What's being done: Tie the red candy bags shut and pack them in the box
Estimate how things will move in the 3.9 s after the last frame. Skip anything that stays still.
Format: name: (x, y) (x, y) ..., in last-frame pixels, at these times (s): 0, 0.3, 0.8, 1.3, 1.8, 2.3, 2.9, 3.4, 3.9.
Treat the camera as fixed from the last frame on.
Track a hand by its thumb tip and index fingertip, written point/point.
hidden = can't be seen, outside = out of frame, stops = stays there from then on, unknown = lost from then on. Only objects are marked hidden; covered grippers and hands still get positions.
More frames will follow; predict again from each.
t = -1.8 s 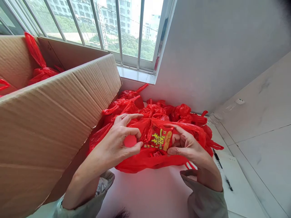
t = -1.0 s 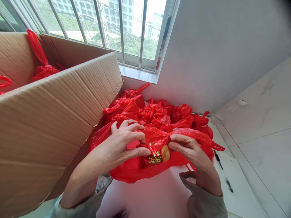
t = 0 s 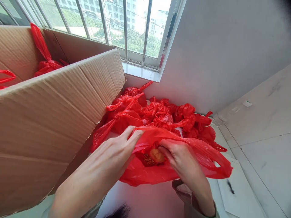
red plastic candy bag: (157, 159) (158, 154) (160, 153) (161, 147) (160, 145) (160, 151) (148, 152) (160, 174) (146, 169)
red and yellow snack packet: (153, 156) (142, 149) (142, 149) (146, 149) hidden hidden hidden hidden hidden
left hand: (117, 161)/(139, 137) (136, 150)/(153, 139) (112, 158)/(139, 146) (132, 145)/(140, 144) (148, 141)/(159, 126) (172, 176)/(173, 132) unknown
right hand: (161, 146)/(162, 157) (161, 148)/(149, 139) (204, 149)/(207, 132) (216, 146)/(228, 125) (185, 152)/(186, 133) (174, 149)/(179, 154) (234, 146)/(230, 142) (171, 174)/(165, 157) (171, 164)/(167, 171)

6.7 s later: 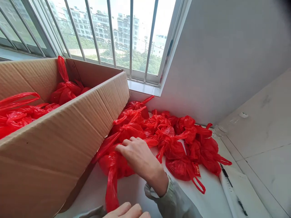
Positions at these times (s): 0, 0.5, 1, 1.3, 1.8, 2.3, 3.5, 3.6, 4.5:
red plastic candy bag: (116, 163) (124, 156) stops
red plastic candy bag: (181, 168) (181, 168) (177, 173) (191, 170) (185, 193) (168, 198) (168, 166) (172, 165) (171, 166)
red plastic candy bag: (170, 146) (170, 146) (170, 146) (170, 146) (170, 146) (164, 156) (192, 146) stops
red plastic candy bag: (160, 128) (160, 128) (160, 128) (160, 128) (160, 128) (156, 128) (174, 134) stops
right hand: (123, 152)/(121, 154) (177, 148)/(174, 143) (183, 169)/(181, 170) (200, 168)/(197, 166) (196, 186)/(190, 190) (158, 144)/(157, 129) (175, 157)/(174, 159) (179, 155)/(178, 159) (182, 156)/(184, 161)

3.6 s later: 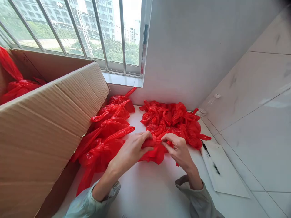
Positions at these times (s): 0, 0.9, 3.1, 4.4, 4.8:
left hand: (149, 146)/(149, 145) (139, 147)/(138, 150) unknown
right hand: (162, 142)/(161, 145) (164, 142)/(166, 146) (190, 133)/(190, 133) (195, 132)/(193, 129) (163, 154)/(154, 153)

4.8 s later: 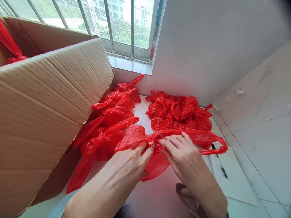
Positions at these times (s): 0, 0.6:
red plastic candy bag: (157, 154) (158, 148)
left hand: (123, 174)/(151, 157) (122, 161)/(124, 166)
right hand: (169, 153)/(159, 149) (183, 164)/(175, 156)

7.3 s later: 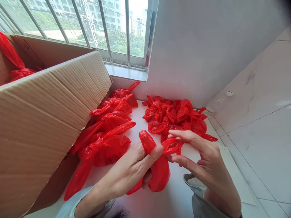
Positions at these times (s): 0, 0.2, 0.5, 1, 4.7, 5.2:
red plastic candy bag: (157, 167) (155, 167) (145, 172) (157, 174) (138, 100) (138, 100)
red plastic candy bag: (175, 130) (175, 130) (175, 130) (175, 130) (169, 138) (157, 159)
right hand: (171, 156)/(170, 136) (175, 153)/(176, 152) (170, 196)/(165, 191) (162, 145)/(146, 140) (178, 141)/(175, 132) (161, 147)/(163, 151)

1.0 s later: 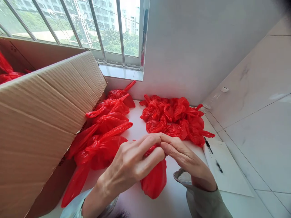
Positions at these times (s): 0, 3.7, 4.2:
red plastic candy bag: (154, 176) (134, 100) (134, 100)
red plastic candy bag: (176, 131) (167, 137) (154, 160)
left hand: (156, 148)/(160, 158) (132, 169)/(135, 154) (144, 153)/(150, 155)
right hand: (159, 145)/(143, 141) (176, 140)/(173, 130) (159, 147)/(161, 150)

